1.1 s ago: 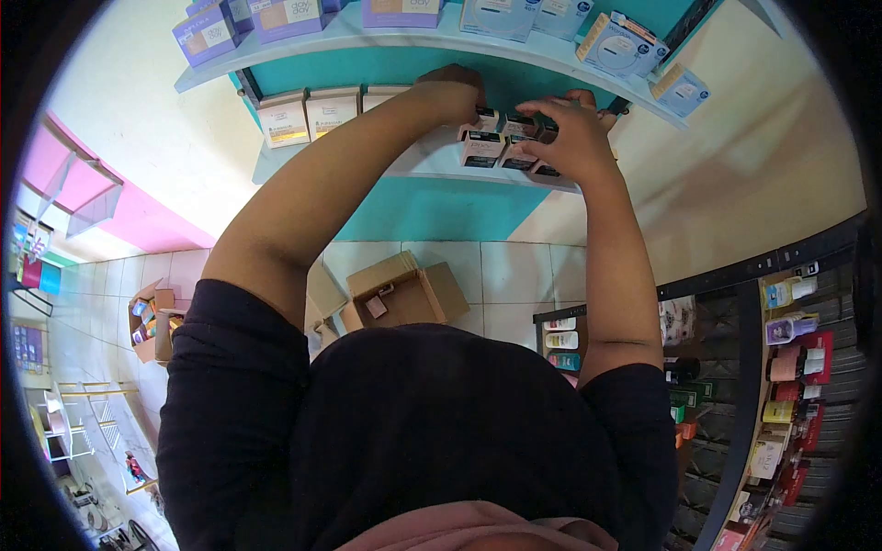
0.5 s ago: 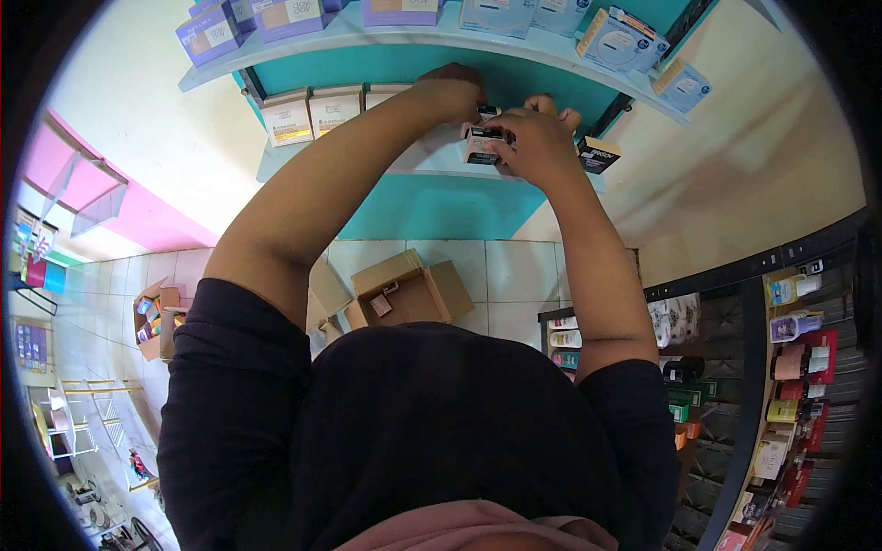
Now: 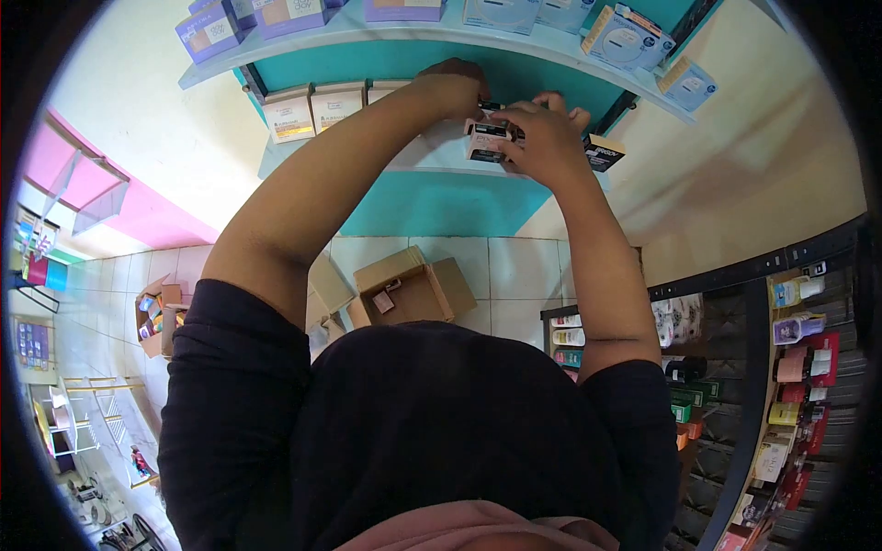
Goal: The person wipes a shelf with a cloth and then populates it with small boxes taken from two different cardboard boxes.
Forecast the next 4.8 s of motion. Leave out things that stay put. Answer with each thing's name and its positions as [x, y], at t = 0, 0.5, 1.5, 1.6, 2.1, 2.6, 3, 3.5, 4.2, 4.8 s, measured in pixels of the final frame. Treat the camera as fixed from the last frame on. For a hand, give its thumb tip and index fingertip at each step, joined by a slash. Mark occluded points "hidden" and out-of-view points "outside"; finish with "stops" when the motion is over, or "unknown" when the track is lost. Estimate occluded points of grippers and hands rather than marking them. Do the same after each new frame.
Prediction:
small pink and black cosmetic box: [383, 302] [383, 302] hidden hidden [390, 309] [383, 279] [396, 235] [438, 119] [450, 114] [432, 157]
small pink and black cosmetic box: [393, 284] [393, 284] hidden hidden [384, 293] [402, 286] [425, 278] [469, 221] [456, 235] [472, 253]
open brown cardboard box: [408, 295] [408, 295] [397, 298] [396, 297] [390, 294] [403, 300] stops
left hand: [477, 118]/[482, 100] [391, 244]/[394, 237] [387, 312]/[384, 303] [388, 316]/[385, 308] [388, 316]/[381, 311] [380, 291]/[375, 281] [392, 248]/[386, 223] [428, 120]/[434, 95] [438, 114]/[443, 101] [425, 175]/[422, 151]
right hand: [498, 143]/[498, 118] [452, 285]/[460, 273] [403, 291]/[399, 282] [397, 289]/[394, 280] [400, 298]/[388, 291] [393, 323]/[389, 312] [430, 288]/[428, 280] [469, 245]/[481, 217] [467, 245]/[479, 218] [476, 265]/[488, 244]

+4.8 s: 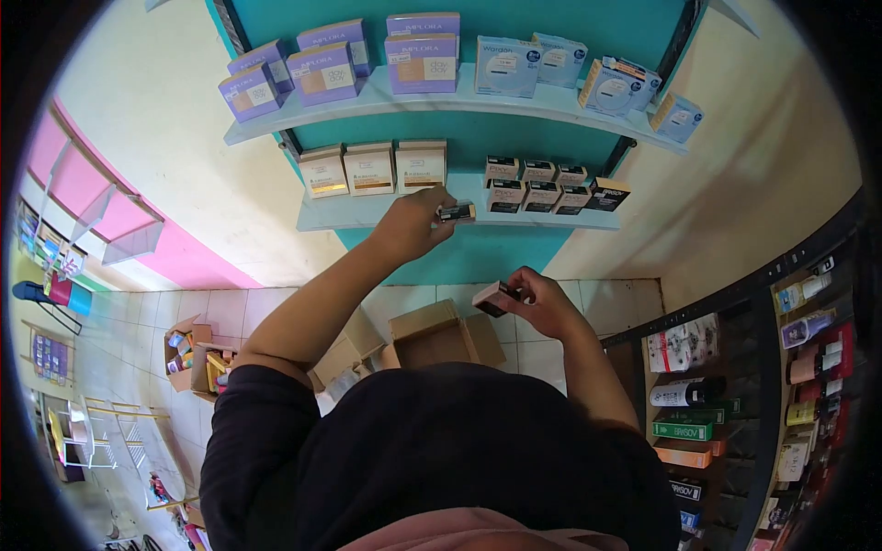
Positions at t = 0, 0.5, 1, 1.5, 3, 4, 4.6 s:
small pink and black cosmetic box: [456, 212] [475, 245] [465, 246] [472, 175] [473, 165] [469, 167] [464, 167]
small pink and black cosmetic box: [496, 298] [495, 312] [487, 297] [470, 267] [463, 198] stops
left hand: [451, 229]/[447, 208] [457, 273]/[454, 265] [458, 263]/[469, 231] [465, 174]/[467, 160] [457, 169]/[460, 159] [458, 176]/[461, 158] [381, 278]/[368, 261]
right hand: [500, 308]/[510, 289] [485, 267]/[475, 264] [472, 271]/[483, 244] [463, 279]/[467, 256] [466, 204]/[463, 182] [499, 198]/[503, 177] [510, 335]/[516, 330]

